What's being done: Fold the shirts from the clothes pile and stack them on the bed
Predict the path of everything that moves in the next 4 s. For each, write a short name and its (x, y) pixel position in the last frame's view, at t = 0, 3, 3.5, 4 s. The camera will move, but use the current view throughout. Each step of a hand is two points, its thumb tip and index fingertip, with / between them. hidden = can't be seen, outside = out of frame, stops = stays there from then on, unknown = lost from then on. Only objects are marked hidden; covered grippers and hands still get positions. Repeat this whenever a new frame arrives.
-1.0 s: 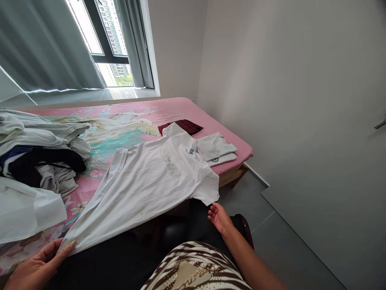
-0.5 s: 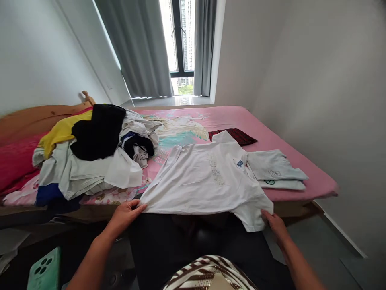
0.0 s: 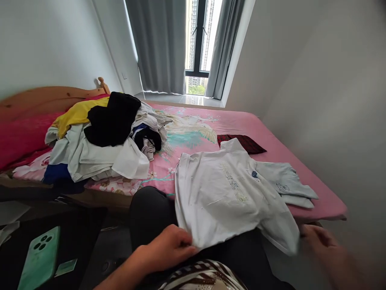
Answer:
white T-shirt with blue logo: (224, 196) (230, 190) (233, 190) (226, 182)
left hand: (196, 250)/(180, 254) (185, 175)/(187, 176) (163, 176)/(167, 172) (157, 141)/(156, 139)

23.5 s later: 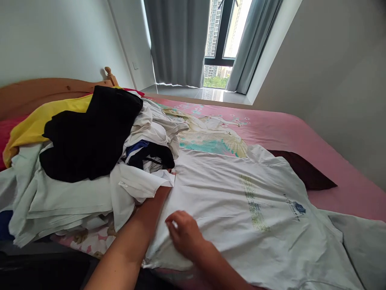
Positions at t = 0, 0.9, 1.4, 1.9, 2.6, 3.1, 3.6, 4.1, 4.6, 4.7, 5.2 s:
white T-shirt with blue logo: hidden (231, 211) (231, 203) (228, 199) (228, 205) (226, 195) (235, 199) (247, 207) (257, 220) (252, 219) (251, 220)
right hand: (168, 226)/(165, 227) (233, 183)/(229, 176) (230, 169)/(228, 163) (213, 163)/(212, 157) (204, 179)/(203, 168) (281, 204)/(281, 194) (319, 268)/(311, 257) outside (306, 273)/(294, 260) (294, 279)/(288, 267) outside

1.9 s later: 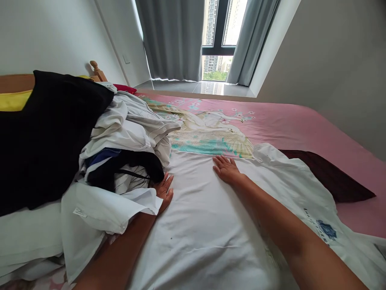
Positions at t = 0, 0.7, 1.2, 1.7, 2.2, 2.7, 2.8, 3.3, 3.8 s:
white T-shirt with blue logo: (232, 219) (231, 227) (228, 213) (242, 223) (261, 246) (280, 276) (270, 270) (269, 271) (269, 275)
left hand: (171, 189)/(174, 176) (172, 187)/(172, 173) (173, 182)/(172, 171) (178, 209)/(179, 195) outside outside outside outside outside
right hand: (212, 170)/(211, 162) (200, 192)/(200, 177) (305, 229)/(304, 212) outside outside outside outside outside outside

